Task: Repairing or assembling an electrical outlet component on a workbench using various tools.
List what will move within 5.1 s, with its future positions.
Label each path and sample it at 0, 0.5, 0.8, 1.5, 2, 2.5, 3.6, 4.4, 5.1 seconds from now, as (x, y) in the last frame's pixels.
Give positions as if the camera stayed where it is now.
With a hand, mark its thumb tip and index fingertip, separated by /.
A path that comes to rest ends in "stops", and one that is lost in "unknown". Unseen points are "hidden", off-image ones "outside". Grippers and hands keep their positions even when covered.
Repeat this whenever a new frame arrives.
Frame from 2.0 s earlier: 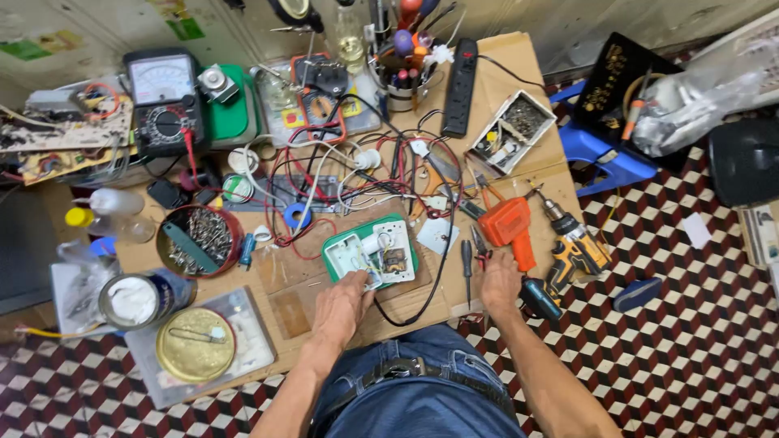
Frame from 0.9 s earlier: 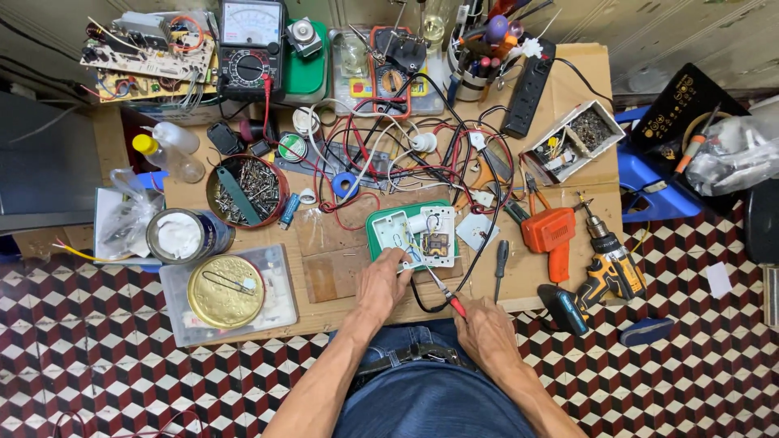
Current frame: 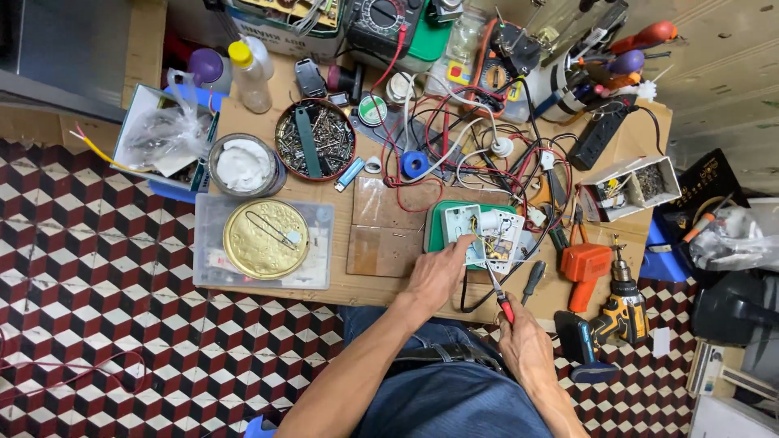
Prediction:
red-handled needle-nose pliers: (502, 298) (495, 292) (494, 288) (502, 290) (501, 286) (504, 271) (500, 273) (497, 271) (500, 282)
left hand: (460, 264)/(469, 238) (455, 262)/(466, 246) (453, 257)/(462, 251) (456, 263)/(461, 252) (456, 265)/(462, 253) (454, 263)/(462, 253) (469, 276)/(463, 258) (451, 258)/(462, 242) (448, 260)/(424, 227)
right hand: (503, 318)/(509, 294) (501, 318)/(506, 290) (506, 315)/(507, 286) (517, 318)/(519, 285) (516, 302)/(515, 275) (535, 284)/(512, 258) (530, 275)/(524, 272) (526, 274)/(523, 271) (523, 291)/(522, 279)

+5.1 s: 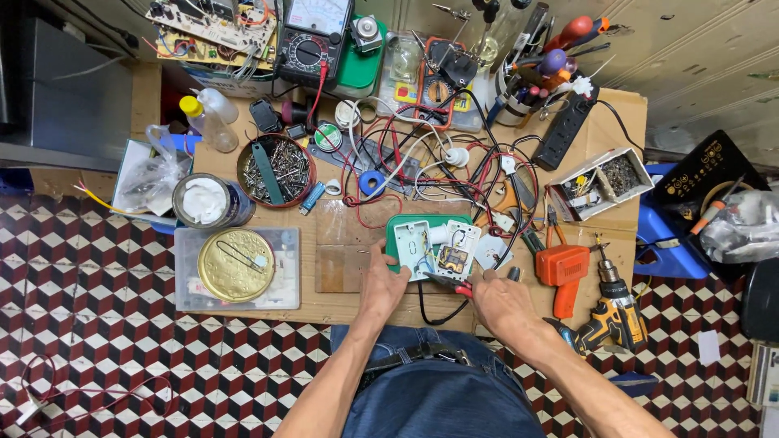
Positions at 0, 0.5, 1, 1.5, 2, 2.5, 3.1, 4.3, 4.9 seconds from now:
right hand: (479, 295)/(479, 283) (467, 299)/(474, 285) (468, 300)/(472, 280) (466, 302)/(467, 284) (463, 307)/(465, 289) (468, 304)/(465, 290) (474, 307)/(465, 275) (476, 306)/(463, 268) (477, 314)/(464, 273)

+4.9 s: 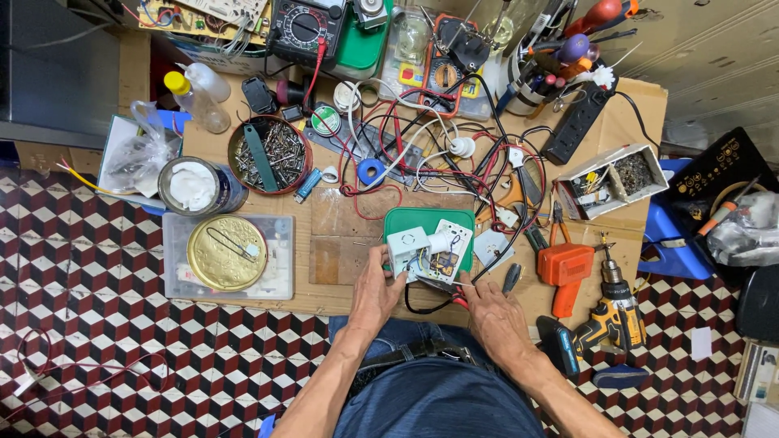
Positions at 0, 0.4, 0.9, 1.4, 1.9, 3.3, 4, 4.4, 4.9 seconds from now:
white plastic outlet back box: (409, 252) (410, 250) (410, 250) (410, 251) (410, 251) (422, 230) (415, 226) stops
red-handled needle-nose pliers: (454, 292) (452, 292) (452, 292) (450, 291) (446, 290) (450, 272) stops
left hand: (406, 273)/(389, 248) (407, 274)/(390, 248) (406, 274)/(390, 248) (406, 274)/(390, 249) (406, 274)/(390, 248) (409, 273)/(422, 253) stops
right hand: (478, 314)/(466, 272) (477, 310)/(466, 274) (477, 309)/(465, 274) (475, 307)/(466, 278) (470, 304)/(466, 284) (476, 286)/(471, 282) (469, 297)/(475, 282) (463, 297)/(466, 284) (463, 294)/(471, 281)

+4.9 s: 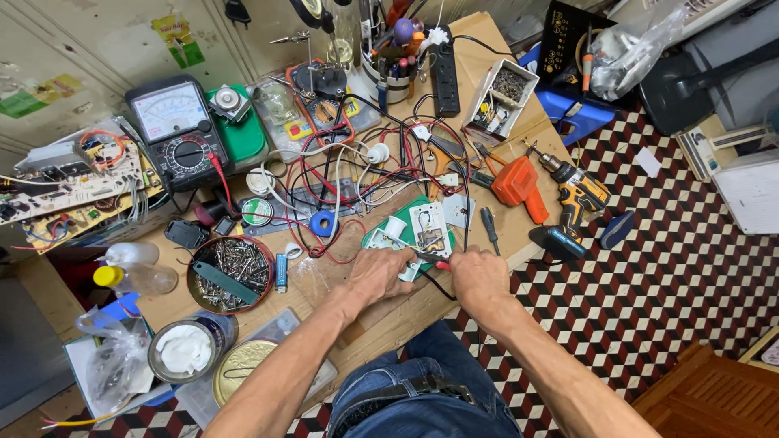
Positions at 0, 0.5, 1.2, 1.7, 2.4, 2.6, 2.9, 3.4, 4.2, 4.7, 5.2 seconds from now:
red-handled needle-nose pliers: (438, 263) (439, 258) (439, 264) (435, 263) (437, 260) (438, 259) (438, 258) (439, 259) (444, 261) (439, 263) (514, 247)
right hand: (464, 271)/(462, 256) (461, 265)/(463, 254) (464, 280)/(462, 265) (451, 273)/(460, 262) (461, 270)/(459, 267) (461, 267)/(458, 266) (458, 267)/(457, 264) (462, 266)/(463, 261) (455, 264)/(464, 249) (463, 267)/(463, 249) (514, 259)/(519, 265)

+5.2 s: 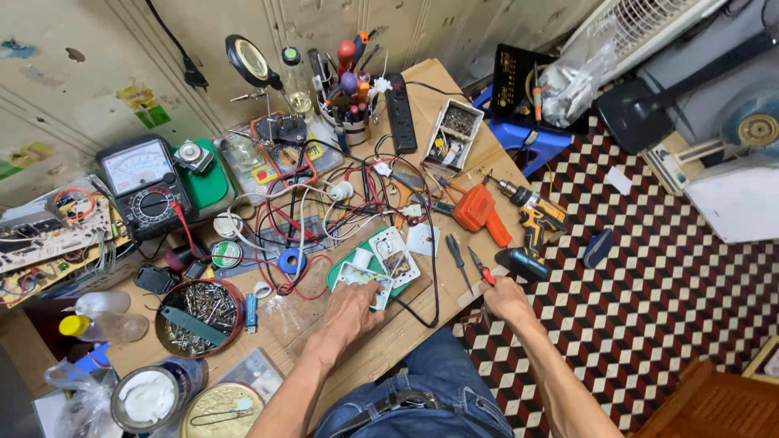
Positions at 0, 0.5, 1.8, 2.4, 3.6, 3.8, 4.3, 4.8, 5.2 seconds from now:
red-handled needle-nose pliers: (483, 271) (459, 255) stops
orange-handled wire cutters: (447, 189) (447, 189) (474, 195) (417, 305) (409, 308) (408, 304) (406, 301) (408, 305) (398, 322)
thin white cable tie: (396, 266) (396, 266) (392, 275) (378, 279) (383, 280) (381, 278) (347, 318) (310, 361) (280, 396)
left hand: (380, 314)/(379, 290) (381, 315)/(377, 288) (391, 289)/(381, 295) (378, 285)/(377, 293) (380, 285)/(378, 287) (382, 285)/(382, 284) (383, 285)/(384, 284) (378, 297)/(371, 299) (297, 399)/(294, 396)
right hand: (482, 283)/(490, 289) (460, 264)/(467, 254) (482, 189)/(470, 193) (412, 302)/(418, 316) (405, 301)/(402, 316) (403, 299)/(402, 316) (401, 293)/(407, 306) (402, 298)/(412, 311) (393, 319)/(405, 333)

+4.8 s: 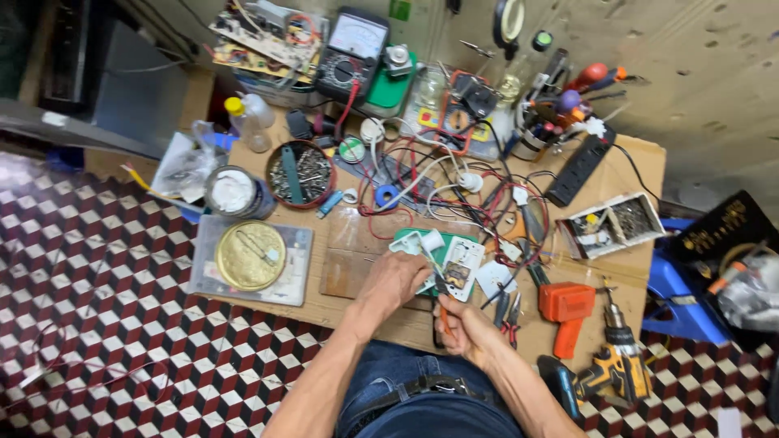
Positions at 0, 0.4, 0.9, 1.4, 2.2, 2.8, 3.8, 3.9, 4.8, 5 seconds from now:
orange-handled wire cutters: (443, 304) (435, 303) (391, 293) (367, 265) (393, 305) (518, 314) (558, 235) stops
thin white cable tie: (343, 266) (304, 266) (277, 198) (292, 201) (302, 202) stops
left hand: (430, 275)/(423, 271) (310, 280)/(310, 276) (275, 216)/(278, 213) (299, 216)/(304, 222) (349, 244)/(346, 244) (378, 243)/(373, 240) (407, 246)/(394, 225) (404, 245)/(395, 225) (394, 230)/(392, 223) (392, 231)/(390, 224)
right hand: (443, 296)/(440, 312) (424, 301)/(422, 320) (369, 297)/(369, 302) (349, 267)/(348, 270) (377, 309)/(375, 308) (510, 315)/(500, 312) (482, 258)/(487, 258) (464, 262)/(472, 263) (457, 268)/(456, 255) (461, 270)/(457, 259)

